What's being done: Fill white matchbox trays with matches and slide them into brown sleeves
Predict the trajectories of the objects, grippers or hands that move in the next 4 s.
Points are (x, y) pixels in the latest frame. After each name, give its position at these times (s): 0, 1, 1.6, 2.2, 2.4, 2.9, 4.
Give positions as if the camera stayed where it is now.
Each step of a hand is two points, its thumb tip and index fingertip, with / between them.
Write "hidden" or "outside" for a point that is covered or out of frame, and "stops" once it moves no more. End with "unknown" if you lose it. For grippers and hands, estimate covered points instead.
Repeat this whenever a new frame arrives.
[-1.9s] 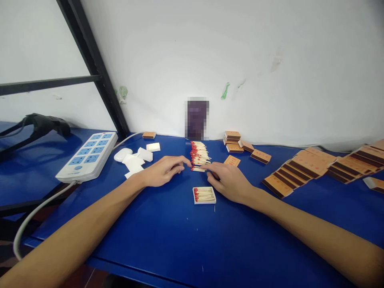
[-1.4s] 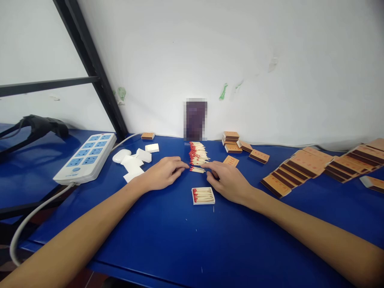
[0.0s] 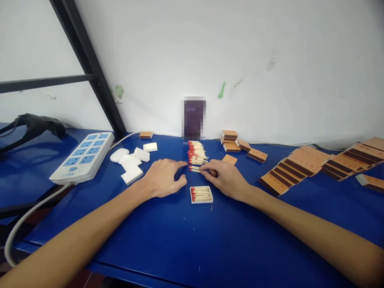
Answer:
right hand: (203, 171)/(200, 174) (205, 168)/(200, 166) (205, 169)/(198, 167) (204, 171)/(197, 166) (204, 171)/(197, 166) (203, 171)/(196, 164) (204, 171)/(194, 167)

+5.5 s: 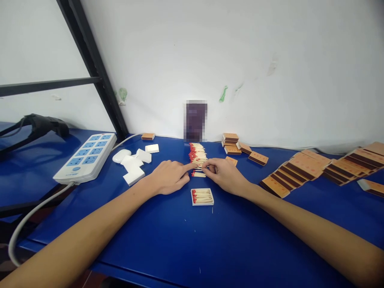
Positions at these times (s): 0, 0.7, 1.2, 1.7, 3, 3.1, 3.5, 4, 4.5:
left hand: (188, 173)/(199, 164) (185, 173)/(192, 165) (185, 172)/(191, 166) (185, 174)/(193, 166) (191, 178)/(196, 168) stops

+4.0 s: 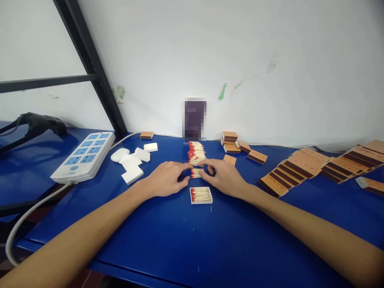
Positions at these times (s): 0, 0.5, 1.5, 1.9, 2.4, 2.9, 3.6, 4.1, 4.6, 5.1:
small bunch of red-tipped matches: (196, 173) (196, 173) (196, 173) (198, 174) (199, 173) (197, 173) (201, 193) stops
left hand: (190, 177)/(195, 169) (190, 177)/(194, 169) (190, 177)/(194, 169) (197, 178)/(193, 172) (194, 176)/(194, 174) (193, 174)/(192, 173) (200, 200)/(194, 197) (197, 201)/(195, 188) (196, 190)/(193, 190) (196, 189)/(193, 190)
right hand: (201, 171)/(198, 168) (201, 169)/(199, 172) (201, 167)/(199, 171) (201, 176)/(198, 178) (200, 175)/(204, 180) (200, 174)/(203, 176) (206, 194)/(218, 205) (209, 193)/(211, 196) (204, 192)/(204, 189) (201, 193)/(205, 194)

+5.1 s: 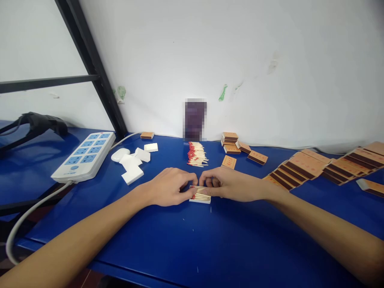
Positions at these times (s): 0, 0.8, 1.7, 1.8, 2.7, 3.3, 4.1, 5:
left hand: (196, 190)/(193, 191) (193, 186)/(194, 190) (186, 171)/(191, 163) (186, 171)/(190, 164) (188, 173)/(190, 164) stops
right hand: (201, 194)/(205, 194) (205, 195)/(209, 198) (206, 170)/(202, 168) (206, 170)/(202, 168) (208, 172)/(197, 168) stops

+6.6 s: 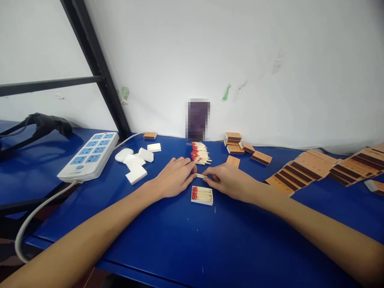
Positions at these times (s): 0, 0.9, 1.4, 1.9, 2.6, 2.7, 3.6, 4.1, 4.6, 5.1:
small bunch of red-tipped matches: (200, 176) (201, 177) (201, 176) (201, 176) (202, 176) (203, 177) (201, 193) (200, 194) hidden hidden
left hand: (198, 174)/(194, 176) (196, 177)/(194, 177) (203, 178)/(195, 178) (203, 179)/(194, 180) (198, 178)/(195, 178) (198, 179)/(194, 180) (198, 192)/(191, 190) (199, 188)/(191, 190) (197, 185)/(191, 190) (195, 185)/(192, 189)
right hand: (205, 178)/(202, 180) (205, 177)/(207, 178) (206, 177)/(207, 179) (206, 177)/(208, 180) (207, 177)/(210, 182) (208, 179)/(213, 184) (206, 192)/(210, 194) (204, 193)/(207, 193) (212, 207)/(219, 205) (211, 204)/(215, 210)

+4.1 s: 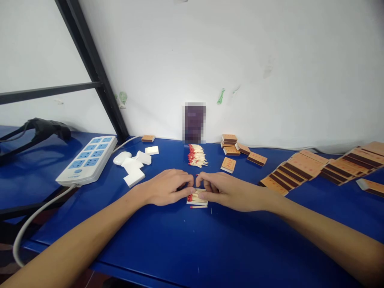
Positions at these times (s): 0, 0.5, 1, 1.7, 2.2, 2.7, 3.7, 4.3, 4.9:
white matchbox tray: (197, 198) (196, 197) (195, 198) (195, 198) (197, 197) (197, 197) (197, 196) (198, 189) (198, 189)
brown matchbox sleeve: (228, 165) (228, 165) (228, 165) (228, 165) (228, 165) (228, 165) (229, 181) (218, 192) (217, 188)
left hand: (195, 190)/(188, 192) (194, 187)/(188, 192) (191, 187)/(189, 191) (194, 192)/(189, 191) (193, 190)/(189, 192) (193, 193)/(188, 192) (196, 208)/(192, 191) (197, 199)/(200, 184) (197, 197)/(201, 186)
right hand: (200, 195)/(204, 194) (208, 208)/(214, 207) (207, 205)/(211, 211) (207, 200)/(210, 206) (202, 191)/(203, 194) (201, 191)/(205, 197) (244, 183)/(227, 186) (216, 197)/(208, 186) (215, 194)/(212, 187)

